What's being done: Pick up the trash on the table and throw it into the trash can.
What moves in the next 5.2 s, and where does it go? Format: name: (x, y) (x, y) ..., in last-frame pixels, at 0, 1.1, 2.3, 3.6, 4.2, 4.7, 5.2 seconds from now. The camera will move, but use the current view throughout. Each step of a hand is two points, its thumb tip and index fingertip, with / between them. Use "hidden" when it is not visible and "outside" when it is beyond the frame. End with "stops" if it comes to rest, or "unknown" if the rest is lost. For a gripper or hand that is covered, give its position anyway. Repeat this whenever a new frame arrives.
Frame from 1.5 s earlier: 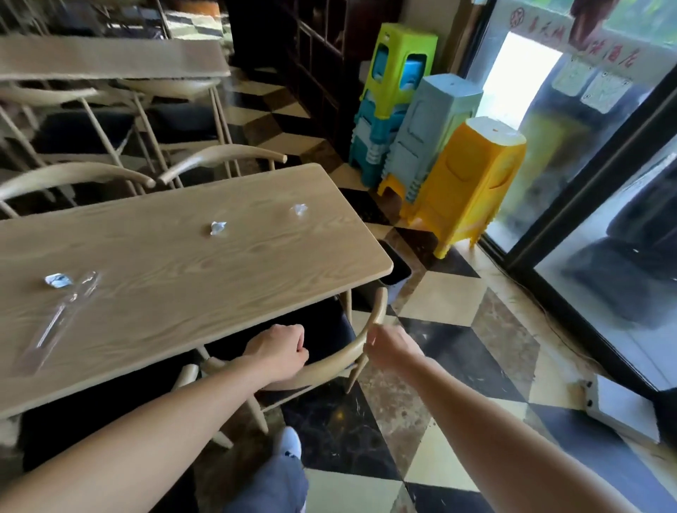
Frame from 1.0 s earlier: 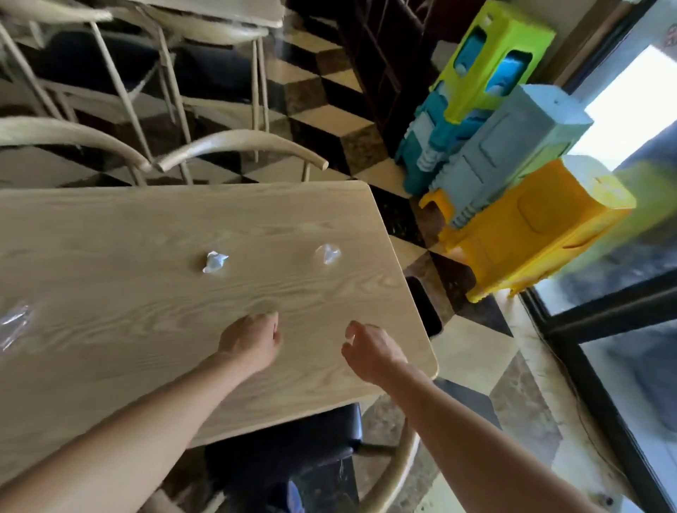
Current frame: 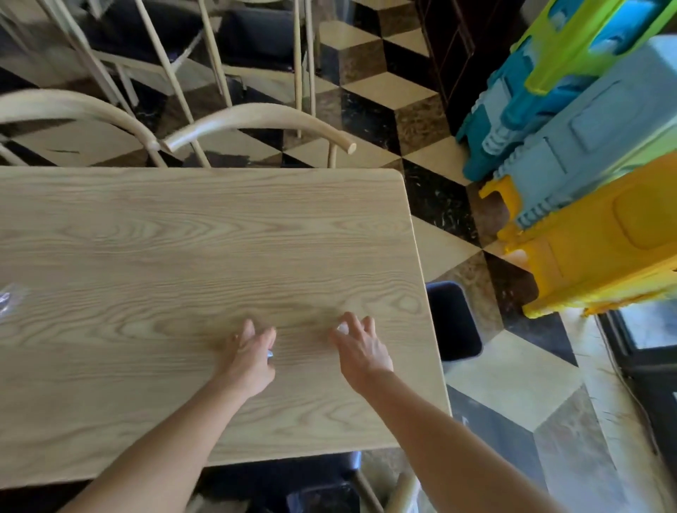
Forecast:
crumpled silver-blue foil wrapper: (269, 354) (597, 425) hidden hidden hidden hidden hidden
small clear plastic piece: (342, 329) hidden (484, 284) hidden hidden hidden hidden
left hand: (264, 365)/(267, 352) (594, 431)/(599, 420) (474, 300)/(472, 291) outside outside outside outside
right hand: (355, 345)/(336, 332) (661, 458)/(633, 414) (511, 304)/(491, 286) outside outside outside outside

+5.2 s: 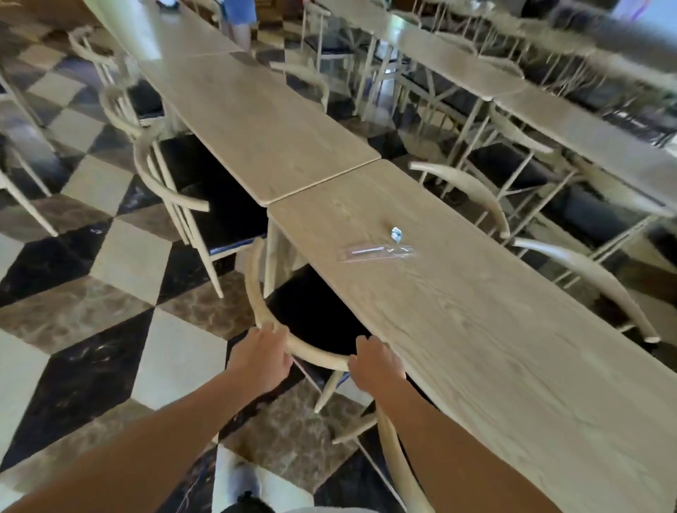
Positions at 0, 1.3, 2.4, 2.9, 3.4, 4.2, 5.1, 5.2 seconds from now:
crumpled silver-blue foil wrapper: (397, 234) (397, 234) (376, 271) (399, 503) outside hidden hidden hidden
long clear plastic sleeve: (378, 252) (378, 252) (404, 293) outside outside outside outside outside
left hand: (290, 348)/(286, 335) (381, 236)/(384, 233) (371, 272)/(376, 271) (402, 502)/(399, 505) outside outside outside outside
right hand: (356, 356)/(360, 351) (388, 250)/(396, 260) (391, 313)/(413, 305) outside outside outside outside outside

